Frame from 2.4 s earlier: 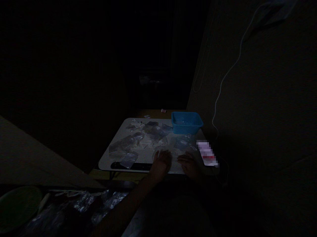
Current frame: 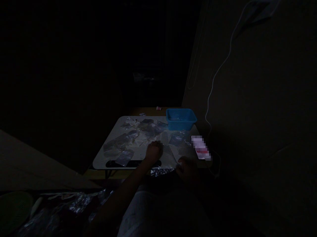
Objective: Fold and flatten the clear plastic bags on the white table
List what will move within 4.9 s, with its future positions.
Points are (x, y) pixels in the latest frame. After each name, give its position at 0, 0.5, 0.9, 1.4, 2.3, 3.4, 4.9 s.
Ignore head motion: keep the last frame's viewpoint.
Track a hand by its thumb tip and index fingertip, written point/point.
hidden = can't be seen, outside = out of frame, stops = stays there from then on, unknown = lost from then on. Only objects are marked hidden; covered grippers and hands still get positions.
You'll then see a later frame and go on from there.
left hand: (161, 147)/(161, 146) (161, 148)/(161, 147) (161, 147)/(161, 145) (167, 153)/(168, 146) (166, 154)/(166, 146) (165, 151)/(166, 146) (165, 150)/(166, 145)
right hand: (179, 166)/(177, 163) (178, 167)/(178, 169) (181, 162)/(179, 162) (171, 156)/(167, 152) (169, 148)/(168, 141) (171, 147)/(171, 137) (166, 158)/(164, 149)

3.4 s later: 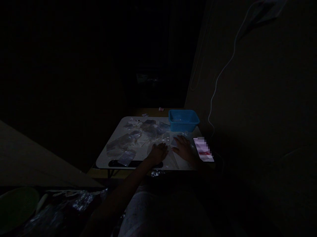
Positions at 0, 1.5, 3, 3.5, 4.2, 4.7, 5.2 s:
clear plastic bag: (168, 151) (167, 154) (161, 155) (162, 154) (165, 156) (164, 158) (163, 160)
left hand: (167, 152)/(168, 147) (167, 151)/(168, 146) (152, 150)/(155, 148) (155, 157)/(158, 151) (149, 175)/(158, 163) (152, 170)/(159, 166) (152, 165)/(158, 162)
right hand: (173, 148)/(174, 139) (168, 160)/(166, 150) (167, 163)/(167, 151) (169, 164)/(168, 153) (183, 170)/(172, 158) (177, 162)/(170, 158) (177, 163)/(171, 162)

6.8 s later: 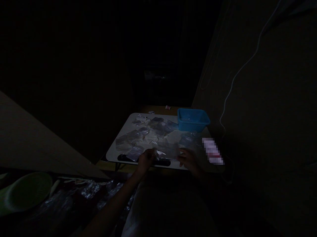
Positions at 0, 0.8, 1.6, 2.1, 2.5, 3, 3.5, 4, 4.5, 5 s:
left hand: (154, 155)/(154, 150) (157, 158)/(155, 151) (154, 156)/(155, 153) (155, 152)/(156, 146) (169, 156)/(169, 147) (169, 156)/(168, 146) (168, 156)/(167, 146) (171, 157)/(172, 145) (172, 155)/(171, 145) (172, 155)/(171, 145)
right hand: (177, 157)/(177, 150) (178, 156)/(178, 149) (179, 154)/(179, 148) (178, 155)/(176, 147) (179, 157)/(176, 147) (181, 152)/(178, 147) (187, 148)/(187, 148) (167, 155)/(167, 146) (175, 154)/(179, 147) (172, 152)/(173, 144)

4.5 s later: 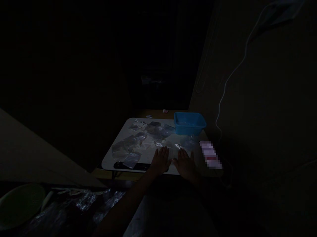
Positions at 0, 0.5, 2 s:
right hand: (173, 159)/(177, 152) (170, 157)/(171, 148) (172, 156)/(174, 147)

